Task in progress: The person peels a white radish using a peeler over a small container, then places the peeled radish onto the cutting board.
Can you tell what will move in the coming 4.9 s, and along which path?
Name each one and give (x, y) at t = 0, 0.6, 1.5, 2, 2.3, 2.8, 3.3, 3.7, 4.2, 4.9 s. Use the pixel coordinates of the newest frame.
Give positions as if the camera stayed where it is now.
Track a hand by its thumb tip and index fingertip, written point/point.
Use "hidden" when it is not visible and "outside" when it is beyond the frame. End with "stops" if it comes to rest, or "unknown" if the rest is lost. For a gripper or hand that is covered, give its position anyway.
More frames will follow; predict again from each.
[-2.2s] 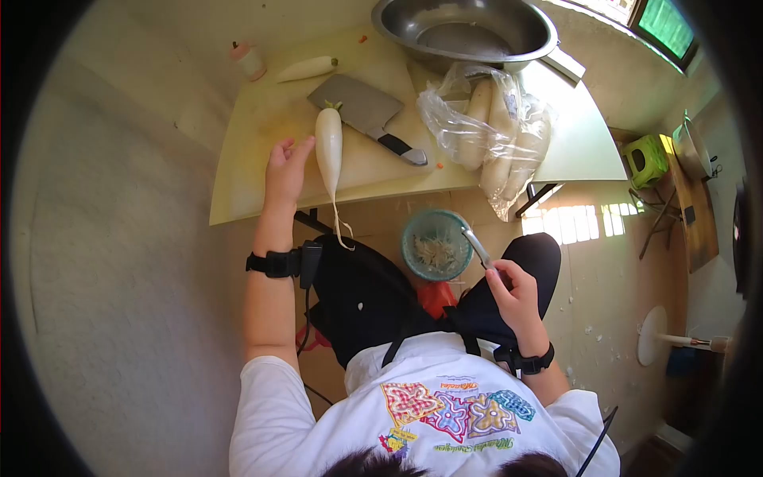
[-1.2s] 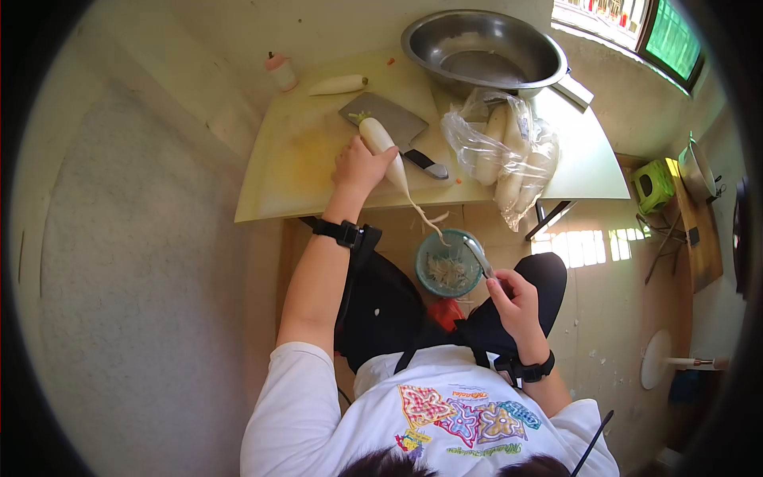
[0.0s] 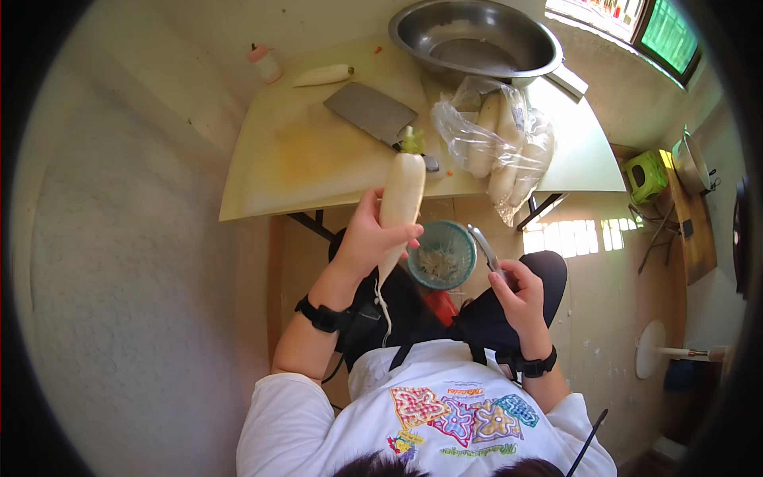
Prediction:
white radish with green stem: (399, 210) (416, 297) (423, 301) stops
metal peeler with black handle: (490, 255) (448, 295) (478, 263) (481, 267) (448, 301) (445, 295) (454, 287) (455, 286) (475, 267) (448, 292)
left hand: (420, 227)/(401, 197) (428, 294)/(428, 280) (433, 309)/(434, 289) (433, 303)/(432, 283) (437, 306)/(435, 280) (435, 308)/(431, 279) (436, 309)/(432, 281) (437, 310)/(433, 283) (435, 319)/(434, 287) (437, 310)/(432, 284)
right hand: (491, 276)/(494, 269) (457, 305)/(457, 288) (482, 277)/(487, 268) (484, 283)/(488, 273) (462, 311)/(459, 296) (460, 307)/(451, 288) (468, 299)/(462, 279) (471, 296)/(464, 280) (485, 280)/(484, 265) (463, 304)/(462, 291)

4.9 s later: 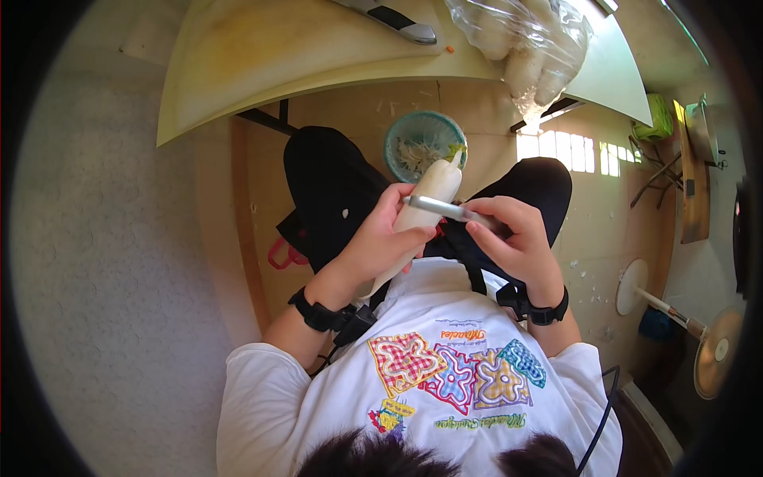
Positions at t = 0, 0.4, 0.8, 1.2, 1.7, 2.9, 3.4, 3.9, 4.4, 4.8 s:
metal peeler with black handle: (449, 210) (439, 220) (444, 210) (452, 202) (460, 195) (517, 156) (487, 189) (443, 225) (444, 217) (450, 209)
right hand: (470, 229)/(469, 211) (458, 236)/(457, 219) (462, 226)/(463, 208) (470, 216)/(471, 202) (478, 211)/(480, 197) (519, 171)/(506, 170) (497, 203)/(494, 197) (464, 236)/(463, 218) (463, 230)/(463, 213) (469, 224)/(470, 206)

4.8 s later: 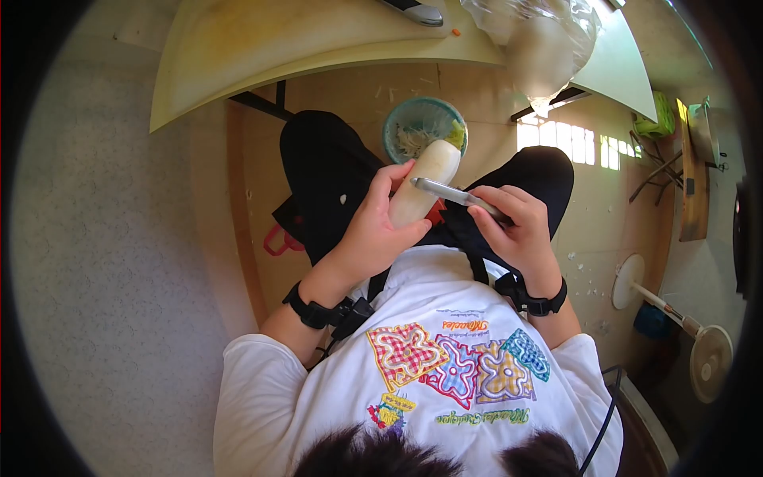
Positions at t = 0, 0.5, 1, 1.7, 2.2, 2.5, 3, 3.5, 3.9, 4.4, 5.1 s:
metal peeler with black handle: (454, 196) (491, 170) (509, 157) (451, 199) (474, 175) (452, 203) (451, 201) (458, 200) (450, 206) (450, 198) (465, 178)
left hand: (428, 223)/(414, 166) (432, 234)/(423, 174) (431, 226)/(419, 171) (431, 220)/(417, 170) (428, 223)/(416, 172) (431, 220)/(416, 169) (428, 212)/(416, 171) (432, 224)/(422, 170) (443, 232)/(421, 167) (437, 223)/(416, 166) (433, 222)/(417, 171)
right hand: (473, 212)/(475, 193) (502, 188)/(507, 177) (512, 183)/(519, 171) (470, 215)/(470, 198) (489, 193)/(494, 180) (471, 217)/(472, 201) (471, 217)/(473, 201) (474, 217)/(476, 199) (468, 221)/(468, 204) (467, 215)/(470, 199) (478, 197)/(482, 186)

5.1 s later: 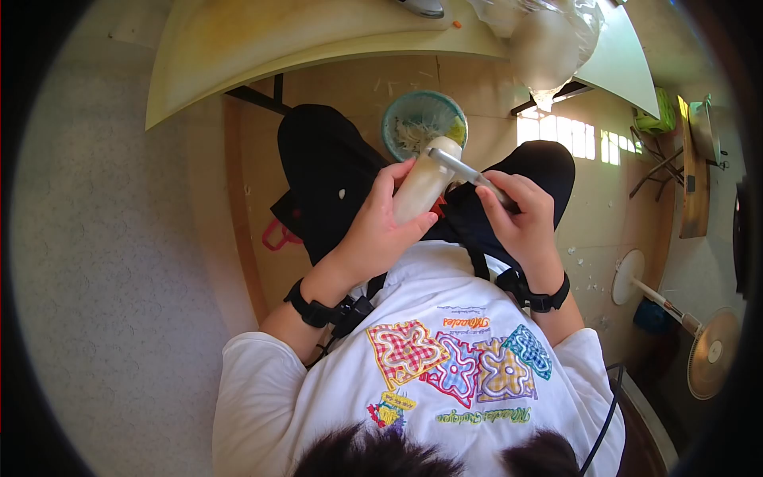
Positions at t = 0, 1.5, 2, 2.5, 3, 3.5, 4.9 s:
metal peeler with black handle: (467, 173) (504, 155) (519, 146) (503, 166) (479, 195) (447, 218) (453, 210)
left hand: (435, 218)/(417, 166) (436, 228)/(422, 165) (437, 222)/(421, 165) (435, 222)/(422, 157) (435, 229)/(432, 166) (430, 231)/(429, 153) (425, 232)/(428, 153)
right hand: (481, 192)/(484, 181) (508, 162)/(499, 169) (525, 166)/(509, 174) (507, 188)/(503, 187) (491, 213)/(492, 204) (469, 230)/(469, 215) (472, 218)/(468, 208)

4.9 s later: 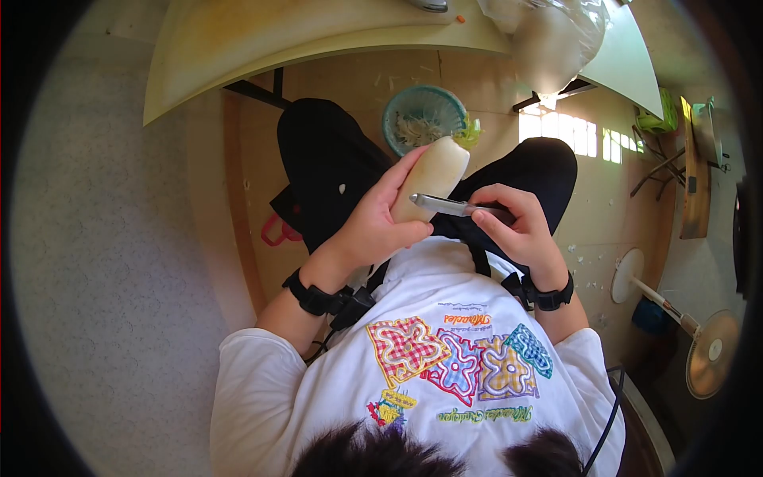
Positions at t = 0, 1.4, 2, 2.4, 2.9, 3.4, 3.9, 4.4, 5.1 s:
metal peeler with black handle: (455, 207) (465, 190) (464, 190) (463, 189) (462, 180) (466, 180) (514, 141) (465, 198) (490, 148)
right hand: (475, 216)/(471, 205) (483, 200)/(483, 191) (484, 198)/(481, 190) (487, 197)/(483, 189) (482, 192)/(479, 187) (485, 190)/(483, 186) (524, 159)/(514, 159) (490, 205)/(488, 194) (509, 169)/(503, 164)

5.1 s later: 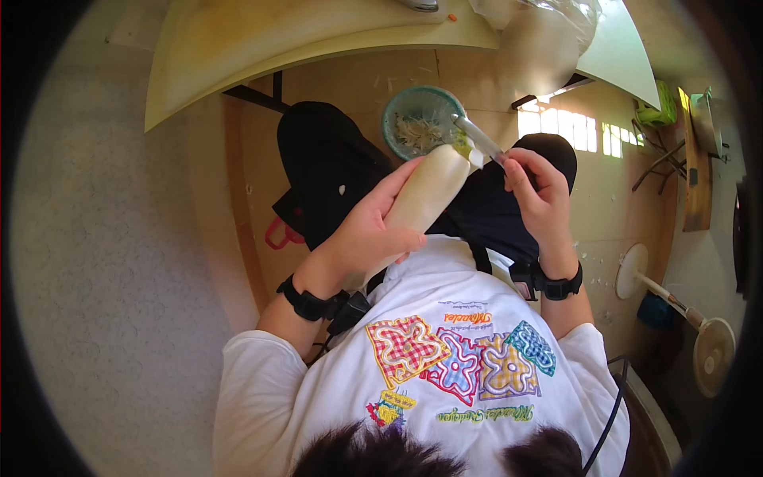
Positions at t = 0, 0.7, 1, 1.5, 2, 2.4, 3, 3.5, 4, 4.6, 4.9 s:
white radish with green stem: (420, 200) (415, 189) (401, 180) (419, 174) (419, 171) (425, 164) (429, 169) (429, 176) (428, 181) (428, 191) (427, 190)
metal peeler with black handle: (485, 143) (492, 153) (486, 150) (485, 152) (503, 124) (474, 170) (451, 191) (461, 176) (469, 169) (483, 151) (514, 131)
left hand: (424, 238)/(427, 159) (411, 198)/(416, 148) (409, 193)/(410, 150) (423, 186)/(448, 158) (426, 180)/(444, 161) (446, 197)/(443, 141) (444, 204)/(445, 134) (442, 210)/(440, 139) (440, 215)/(439, 147) (437, 225)/(438, 161) (434, 231)/(440, 157)
right hand: (506, 164)/(500, 158) (507, 156)/(497, 175) (503, 164)/(501, 168) (497, 164)/(493, 162) (517, 154)/(509, 153) (496, 183)/(493, 177) (474, 198)/(473, 186) (484, 189)/(482, 181) (491, 183)/(489, 179) (502, 166)/(496, 163) (527, 150)/(512, 150)

